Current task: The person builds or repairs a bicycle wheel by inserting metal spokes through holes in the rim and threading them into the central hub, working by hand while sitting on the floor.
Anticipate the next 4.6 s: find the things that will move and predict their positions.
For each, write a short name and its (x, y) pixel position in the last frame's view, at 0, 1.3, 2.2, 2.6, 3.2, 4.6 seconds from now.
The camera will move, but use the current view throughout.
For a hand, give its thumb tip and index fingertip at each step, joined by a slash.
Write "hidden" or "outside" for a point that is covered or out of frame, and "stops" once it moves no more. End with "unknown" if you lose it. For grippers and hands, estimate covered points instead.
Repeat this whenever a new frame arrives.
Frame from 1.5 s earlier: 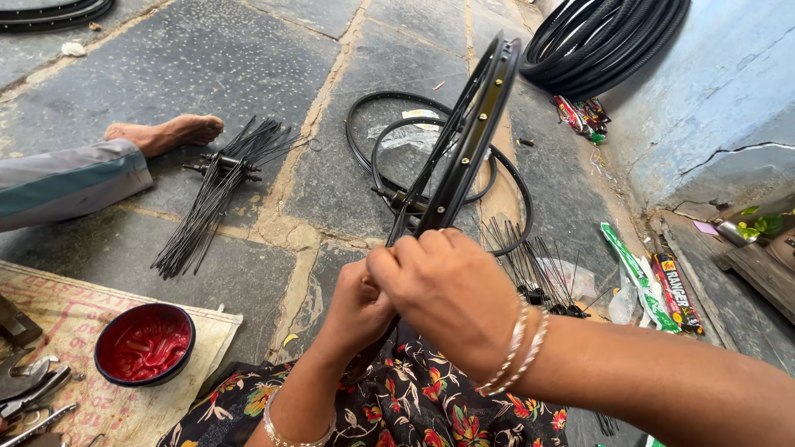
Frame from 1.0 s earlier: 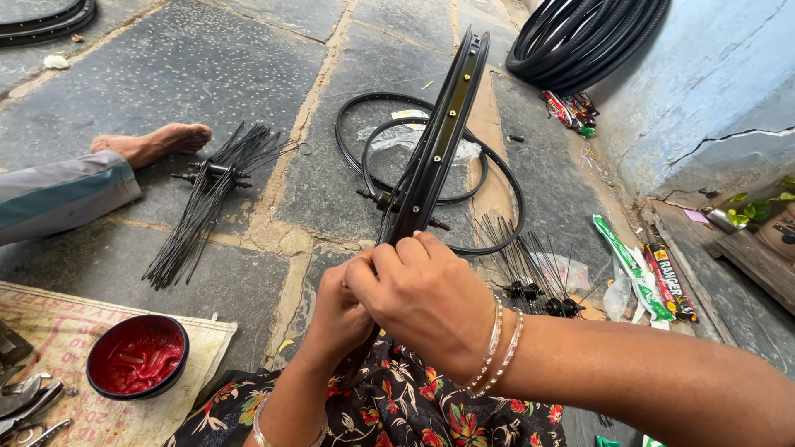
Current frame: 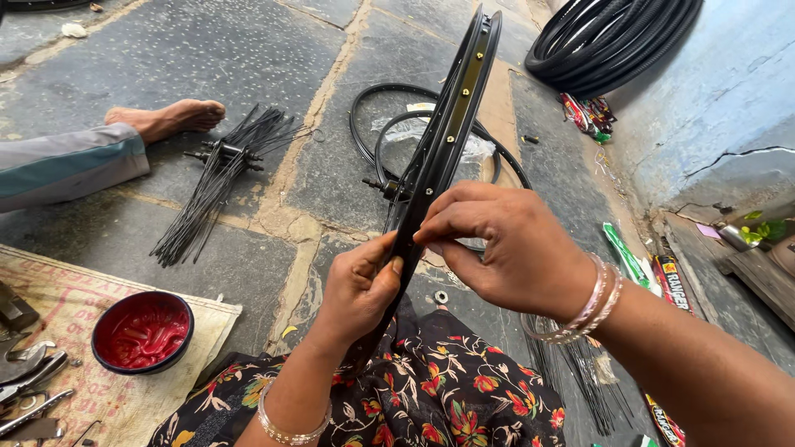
black spoked bicycle wheel: (429, 180) (429, 183) (433, 184) (434, 186) (438, 190) (432, 163)
left hand: (397, 264)/(411, 240) (409, 261)/(416, 243) (407, 264)/(414, 250) (409, 272)/(401, 272) (401, 276)/(396, 274) (364, 256)/(361, 243)
right hand: (436, 251)/(421, 243) (423, 240)/(413, 225) (426, 250)/(412, 236) (390, 268)/(398, 264) (386, 269)/(389, 252) (369, 248)/(375, 232)

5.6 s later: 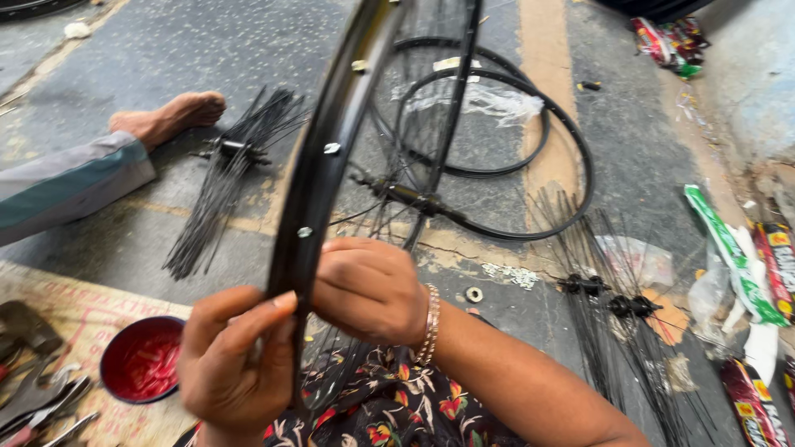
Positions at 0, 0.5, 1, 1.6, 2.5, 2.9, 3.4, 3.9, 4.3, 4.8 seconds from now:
black spoked bicycle wheel: (373, 174) (385, 178) (392, 184) (418, 184) (349, 202) (343, 211) (392, 187) (420, 175) stops
round metal spoke key: (473, 294) (473, 294) (473, 294) (473, 294) (473, 294) (467, 281) (499, 226) (396, 240) (374, 250) (374, 259)
left hand: (287, 305)/(279, 297) (309, 308)/(307, 294) (324, 316)/(302, 310) (314, 321)/(310, 305) (275, 349)/(248, 319) (257, 334)/(217, 313) (315, 286)/(286, 270) (324, 287)/(310, 260) (323, 300)/(306, 270) (324, 300)/(307, 270)
right hand: (305, 299)/(302, 286) (335, 298)/(317, 278) (317, 304)/(329, 297) (328, 312)/(325, 298) (476, 280)/(483, 281) (457, 300)/(468, 282) (484, 243)/(501, 224) (360, 277)/(362, 222) (349, 279)/(340, 231) (360, 289)/(343, 246)

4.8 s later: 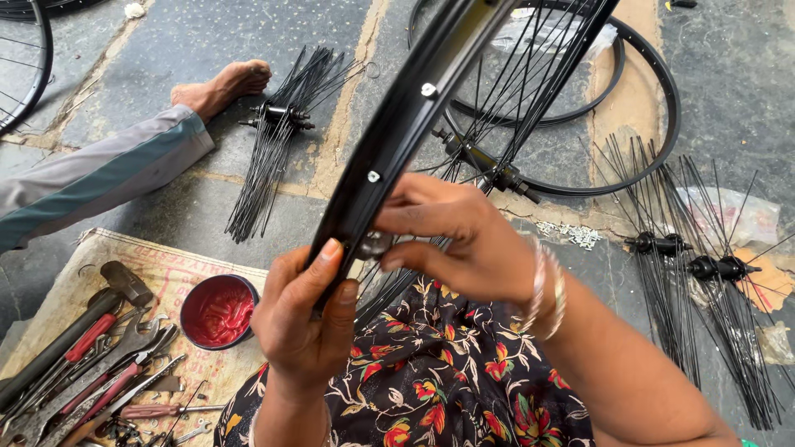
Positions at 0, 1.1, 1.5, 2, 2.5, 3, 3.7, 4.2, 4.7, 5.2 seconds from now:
black spoked bicycle wheel: (447, 137) (471, 144) (450, 135) (450, 143) (456, 138) (452, 146) stops
round metal spoke key: (374, 245) (429, 249) (412, 239) (408, 245) hidden (431, 243) (424, 247) (441, 244) (434, 271) (442, 248)
left hand: (352, 274)/(332, 244) (370, 285)/(355, 252) (359, 281)/(343, 244) (358, 284)/(341, 248) (365, 283)/(346, 246) (364, 282)/(343, 244) (361, 281)/(338, 243) (360, 283)/(340, 243) (349, 285)/(330, 247) (349, 284)/(327, 246)
right hand: (384, 265)/(364, 221) (357, 232)/(403, 206) (376, 273)/(381, 226) (350, 251)/(362, 206) (381, 271)/(389, 233) (353, 240)/(357, 208) (357, 236)/(363, 215) (366, 261)/(393, 226) (364, 291)/(369, 232) (396, 254)/(426, 243)

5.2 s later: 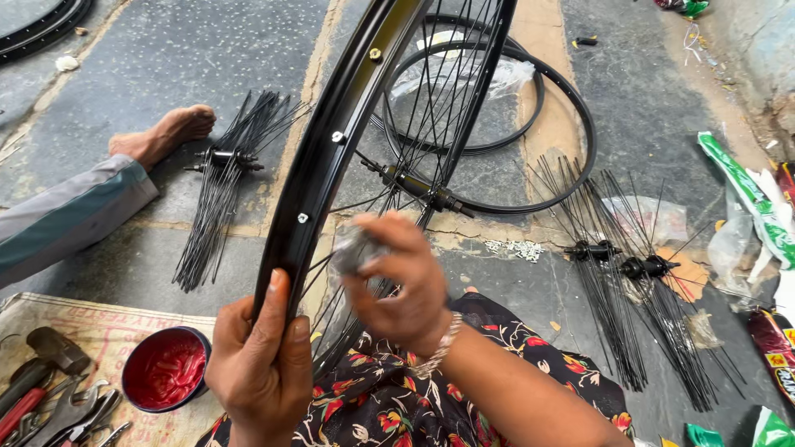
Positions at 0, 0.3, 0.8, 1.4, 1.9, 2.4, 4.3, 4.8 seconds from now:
black spoked bicycle wheel: (385, 174) (382, 176) (373, 171) (329, 175) (336, 172) (351, 179) (334, 220) (337, 200)
round metal spoke key: (354, 252) (519, 217) (500, 250) (482, 279) stops
left hand: (302, 311)/(277, 276) (308, 299)/(277, 253) (281, 306)/(205, 263) (244, 265)/(184, 216) (286, 279)/(281, 256) (309, 295)/(301, 277) (260, 317)/(270, 272) (271, 330)/(278, 291)
right hand: (346, 277)/(372, 263) (504, 218)/(518, 210) (468, 266)/(476, 257) (380, 289)/(379, 253) (364, 314)/(356, 248) (340, 352)/(325, 317) (536, 235)/(537, 237) (515, 249)/(517, 246)

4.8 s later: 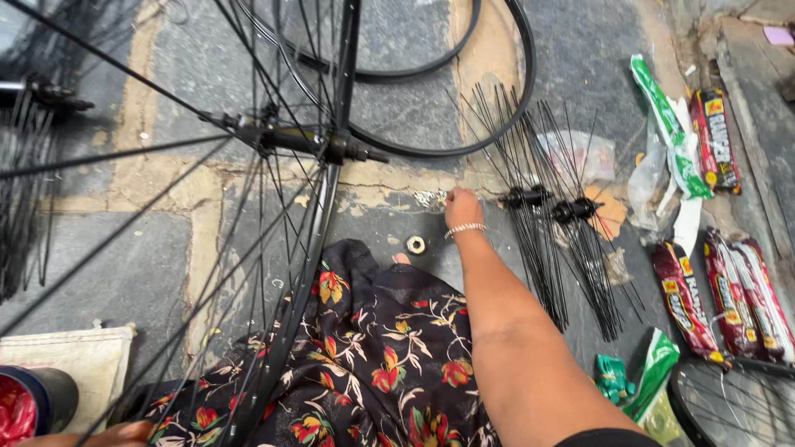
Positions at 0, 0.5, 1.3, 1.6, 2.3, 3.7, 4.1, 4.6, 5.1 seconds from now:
black spoked bicycle wheel: (199, 186) (239, 193) (105, 356) (100, 349) (188, 288) (182, 190) (234, 174) (237, 184) (194, 223)
left hand: (103, 410)/(111, 343) (174, 442)/(206, 373) (203, 433)/(221, 367) (204, 421)/(224, 370) (237, 411)/(236, 380) (114, 392)/(103, 386) (114, 390)/(80, 384) (122, 404)/(99, 412) outside/(9, 423)
right hand: (448, 201)/(451, 199) (465, 177)/(459, 167) outside outside outside (135, 409)/(77, 387) (141, 402)/(100, 395) (160, 400)/(107, 380) (295, 318)/(296, 275)

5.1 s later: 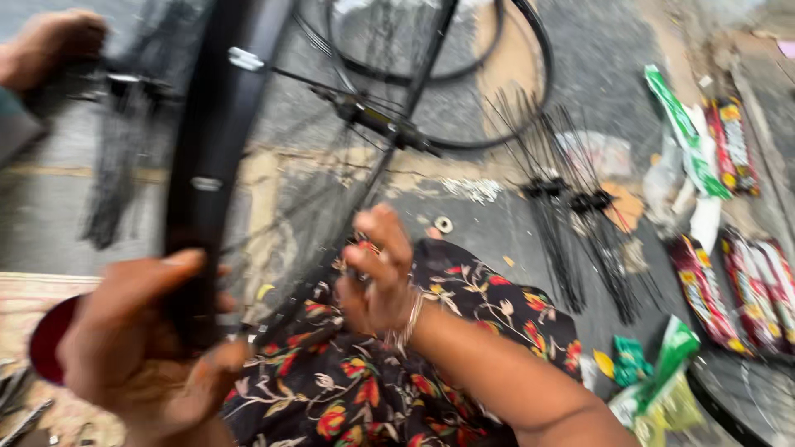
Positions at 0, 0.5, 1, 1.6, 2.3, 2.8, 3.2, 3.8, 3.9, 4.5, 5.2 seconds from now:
black spoked bicycle wheel: (304, 143) (267, 175) (265, 179) (321, 133) (332, 112) (333, 116) (339, 113) (346, 114) (347, 115) (347, 113) (355, 113)
round metal spoke key: (443, 225) (443, 225) (440, 226) (464, 209) (230, 241) (226, 231) (235, 244) (254, 254) (261, 244) (254, 251) (268, 243)
left hand: (236, 318)/(178, 267) (200, 299)/(136, 275) (175, 322)/(131, 284) (226, 266)/(173, 260) (239, 267)/(189, 242) (247, 268)/(202, 245) (246, 269)/(201, 242) (253, 273)/(215, 238) stops
right hand: (353, 249)/(360, 208) (441, 237)/(446, 225) (439, 246)/(440, 219) (456, 216)/(467, 205) (267, 254)/(233, 199) (260, 230)/(226, 215) (270, 262)/(235, 232) (276, 274)/(276, 229) (261, 253)/(285, 211) (287, 263)/(277, 231) (280, 264)/(278, 226)

